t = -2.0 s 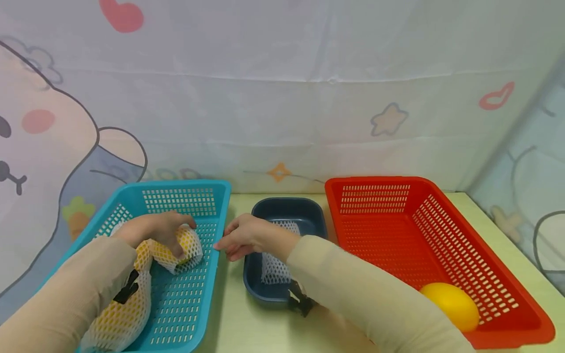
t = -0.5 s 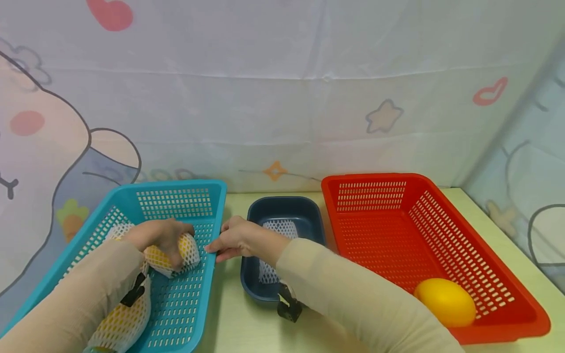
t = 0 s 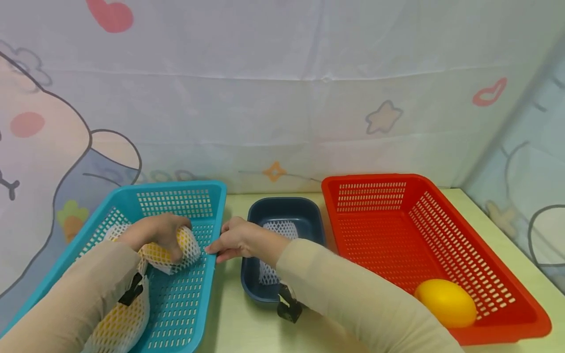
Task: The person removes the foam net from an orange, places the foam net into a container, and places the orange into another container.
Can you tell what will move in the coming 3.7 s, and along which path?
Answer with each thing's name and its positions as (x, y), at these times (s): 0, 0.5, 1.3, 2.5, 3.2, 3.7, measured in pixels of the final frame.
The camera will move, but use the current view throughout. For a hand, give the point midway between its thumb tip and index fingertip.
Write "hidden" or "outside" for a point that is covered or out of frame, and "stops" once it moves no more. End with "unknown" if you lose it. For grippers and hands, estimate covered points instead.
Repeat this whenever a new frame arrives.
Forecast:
yellow orange: (172, 246) (170, 234) (183, 207) (214, 189) (235, 189) hidden
white foam net: (176, 249) (174, 238) (189, 210) (221, 190) (242, 191) hidden
left hand: (189, 241) (187, 230) (200, 206) (227, 189) (243, 188) unknown

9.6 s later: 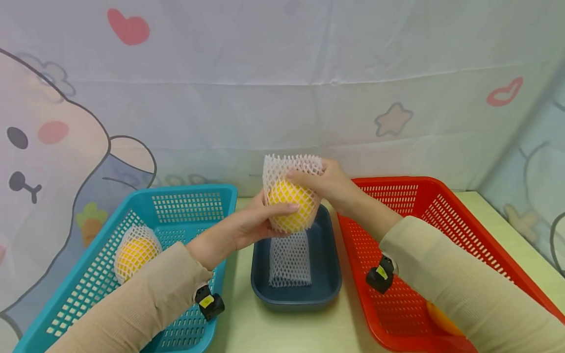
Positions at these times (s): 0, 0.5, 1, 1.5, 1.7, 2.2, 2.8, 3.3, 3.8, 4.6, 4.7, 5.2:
white foam net: (292, 192) (289, 185) (292, 186) (293, 185) (294, 184) (293, 182) (294, 179) (293, 177) (293, 172) stops

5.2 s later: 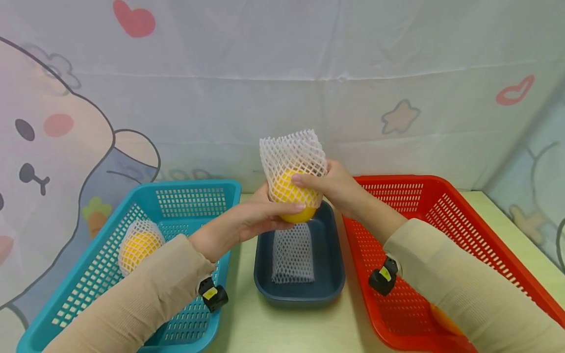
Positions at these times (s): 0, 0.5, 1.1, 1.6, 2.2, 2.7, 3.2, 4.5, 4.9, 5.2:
white foam net: (294, 167) (294, 166) (298, 160) (295, 157) (294, 155) (299, 152) (314, 147) (311, 197) (290, 228) (288, 238)
right hand: (292, 174) (292, 171) (296, 166) (295, 166) (293, 169) (297, 166) (308, 158) (299, 199) (291, 219) (290, 228)

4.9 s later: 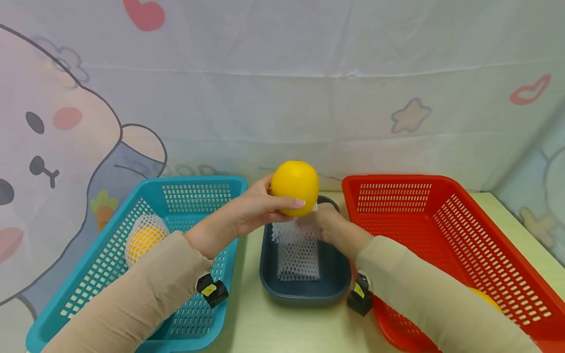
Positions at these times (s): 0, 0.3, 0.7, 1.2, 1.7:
white foam net: (296, 226) (294, 236) stops
right hand: (297, 217) (296, 226) (294, 225) (298, 219) (306, 208)

